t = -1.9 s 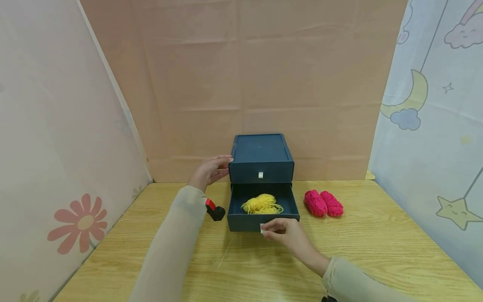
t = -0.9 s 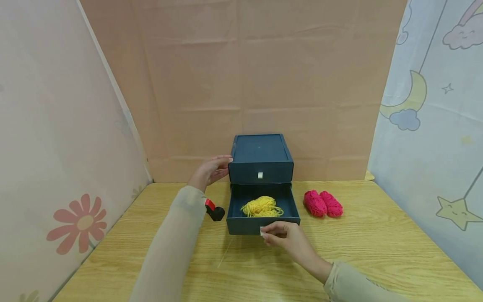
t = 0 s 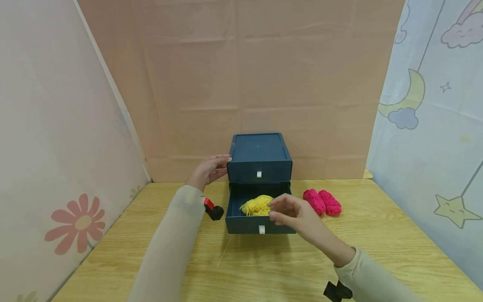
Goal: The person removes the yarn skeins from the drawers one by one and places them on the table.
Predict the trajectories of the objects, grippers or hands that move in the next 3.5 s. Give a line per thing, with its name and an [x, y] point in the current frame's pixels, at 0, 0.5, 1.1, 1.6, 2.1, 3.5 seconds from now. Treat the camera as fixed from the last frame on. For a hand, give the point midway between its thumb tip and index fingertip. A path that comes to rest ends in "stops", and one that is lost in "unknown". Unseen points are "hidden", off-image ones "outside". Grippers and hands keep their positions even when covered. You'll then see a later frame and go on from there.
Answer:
yellow yarn skein: [257, 204] [257, 204] [257, 204] [257, 204] [256, 204] [295, 151]
right hand: [274, 213] [271, 185] [265, 196] [264, 203] [265, 205] [308, 153]

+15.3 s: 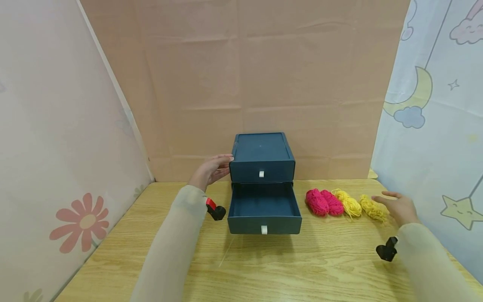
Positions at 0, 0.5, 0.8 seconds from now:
right hand: [386, 195] [366, 173] [351, 165]

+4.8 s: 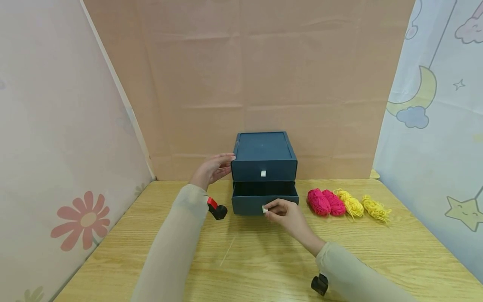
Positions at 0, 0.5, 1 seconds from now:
dark blue drawer with white tab: [265, 204] [264, 195] [264, 190]
right hand: [269, 214] [268, 203] [268, 197]

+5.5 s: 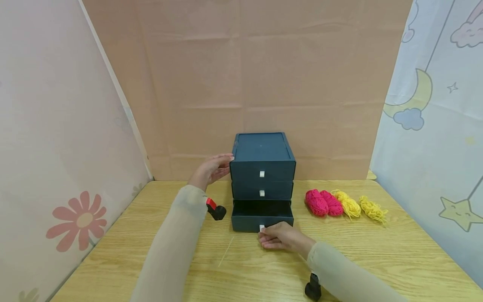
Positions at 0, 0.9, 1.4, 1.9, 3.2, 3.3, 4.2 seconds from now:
dark blue drawer with white tab: [263, 221] [263, 231] [263, 235] stops
right hand: [264, 235] [265, 247] [264, 253] [265, 257] [267, 261] [268, 253] [270, 208]

